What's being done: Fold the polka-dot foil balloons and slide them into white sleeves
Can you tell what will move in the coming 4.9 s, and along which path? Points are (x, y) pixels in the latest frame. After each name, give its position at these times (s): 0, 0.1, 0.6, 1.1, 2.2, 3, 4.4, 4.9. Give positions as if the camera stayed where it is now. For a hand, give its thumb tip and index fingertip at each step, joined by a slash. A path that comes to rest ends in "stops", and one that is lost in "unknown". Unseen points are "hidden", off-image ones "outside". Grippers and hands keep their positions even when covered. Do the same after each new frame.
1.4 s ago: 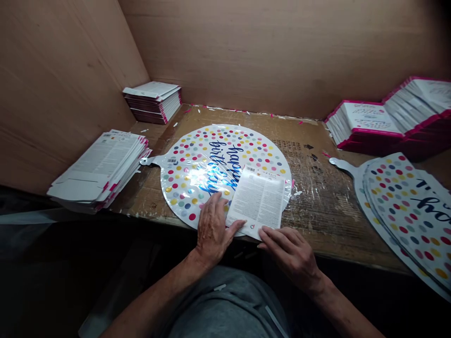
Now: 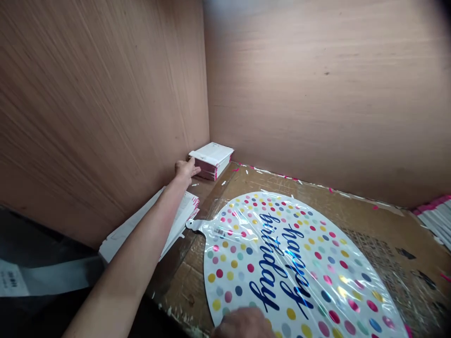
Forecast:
polka-dot foil balloon: (289, 268) (289, 268) (291, 272) (297, 272) (310, 280) (311, 219) (304, 232) (277, 281)
left hand: (199, 158)/(200, 160) (205, 180)/(206, 183) (236, 325)/(235, 296) (222, 242)/(223, 227) outside (283, 254)/(276, 258) (286, 237)/(266, 214) (269, 310)/(279, 305)
right hand: (215, 312)/(224, 325) (225, 285)/(229, 298) (205, 244)/(203, 243) (231, 241)/(230, 246) (318, 271)/(310, 254) (336, 220)/(335, 226) (355, 275)/(345, 273) outside/(331, 309)

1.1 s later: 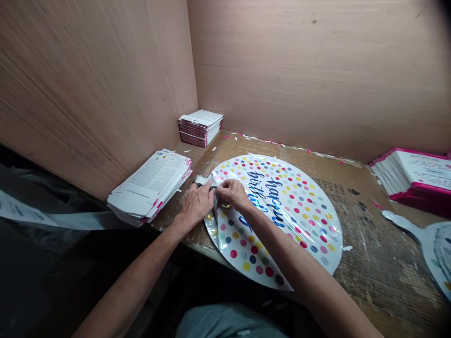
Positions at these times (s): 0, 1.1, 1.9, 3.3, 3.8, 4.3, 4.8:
polka-dot foil balloon: (271, 211) (302, 220) (297, 172) (285, 185) (266, 221) (235, 207) (247, 214)
left hand: (212, 192)/(213, 182) (290, 267)/(272, 279) (260, 194)/(255, 200) (264, 185)/(249, 172) (247, 226)/(254, 223) (217, 222)/(216, 212) (221, 222)/(227, 223)
right hand: (220, 191)/(219, 195) (285, 204)/(281, 196) (299, 163)/(300, 170) (311, 207)/(305, 208) (286, 263)/(286, 214) (252, 205)/(256, 213) (268, 220)/(261, 218)

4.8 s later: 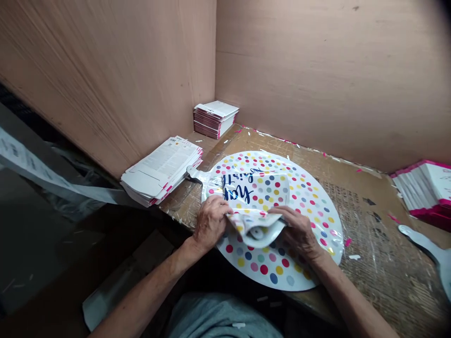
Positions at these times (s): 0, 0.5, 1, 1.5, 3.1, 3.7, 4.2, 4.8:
polka-dot foil balloon: (254, 207) (239, 194) (240, 182) (249, 193) (297, 227) (257, 244) (254, 229) (278, 214)
white paper sleeve: (161, 166) (161, 166) (161, 166) (161, 166) (225, 187) (240, 191) (244, 180) (265, 167)
left hand: (226, 212)/(232, 214) (231, 212)/(230, 195) (227, 197)/(228, 191) (230, 201)/(234, 192) (254, 185)/(238, 186) (234, 205)/(232, 205) (238, 201)/(237, 205) (266, 198)/(248, 186)
right hand: (274, 216)/(267, 213) (244, 189)/(257, 198) (232, 210)/(228, 207) (269, 196)/(264, 203) (301, 207)/(308, 219) (253, 218)/(259, 225) (261, 208)/(268, 204) (279, 216)/(289, 199)

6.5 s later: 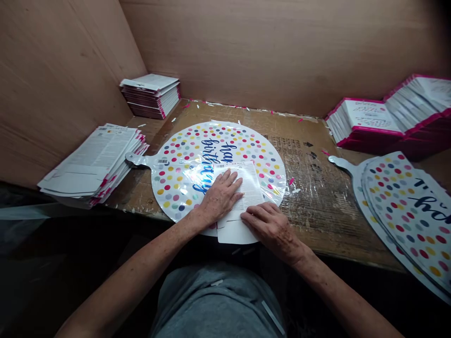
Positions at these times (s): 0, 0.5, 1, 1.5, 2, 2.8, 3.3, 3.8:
white paper sleeve: (238, 202) (238, 200) (232, 201) (229, 192) (229, 182) (154, 105) (145, 79) (145, 79)
left hand: (241, 194)/(244, 183) (242, 194)/(245, 184) (240, 215)/(239, 210) (224, 214)/(218, 214) (223, 193)/(223, 195) (130, 106)/(133, 112) (170, 158)/(171, 152) (192, 203)/(193, 188)
right hand: (244, 219)/(242, 219) (235, 216)/(243, 218) (253, 241)/(248, 226) (241, 222)/(245, 213) (236, 211)/(233, 204) (173, 225)/(179, 222) (176, 174)/(182, 185) unknown

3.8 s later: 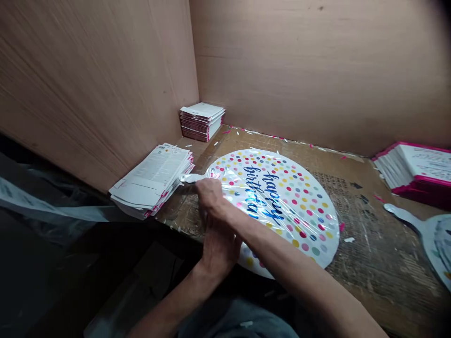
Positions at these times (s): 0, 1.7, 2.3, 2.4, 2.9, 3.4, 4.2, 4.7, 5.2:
polka-dot foil balloon: (269, 205) (292, 208) (288, 186) (289, 167) (280, 173) (276, 174) (258, 208) (248, 198) (254, 207)
left hand: (240, 231)/(241, 215) (283, 226)/(275, 239) (262, 188)/(261, 190) (257, 182)/(253, 187) (255, 177)/(250, 163) (263, 182)/(249, 168) (235, 217)/(240, 215) (244, 202)/(242, 185) (234, 199)/(255, 196)

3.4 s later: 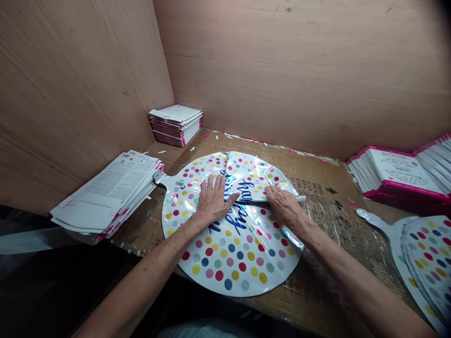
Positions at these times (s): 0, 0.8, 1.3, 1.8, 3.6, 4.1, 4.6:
polka-dot foil balloon: (252, 183) (228, 225) (221, 212) (224, 224) (246, 235) (250, 266) (217, 253)
white paper sleeve: (105, 192) (105, 192) (105, 192) (105, 192) (106, 192) (194, 218) (189, 199)
left hand: (237, 193)/(225, 177) (203, 237)/(209, 234) (215, 218)/(215, 198) (204, 215)/(227, 210) (158, 193)/(150, 198) (199, 232)/(196, 219) (188, 224)/(189, 229)
right hand: (275, 198)/(270, 196) (250, 235)/(241, 229) (241, 208)/(245, 217) (226, 246)/(216, 240) (250, 213)/(258, 220) (248, 242)/(256, 251) (221, 228)/(226, 220)

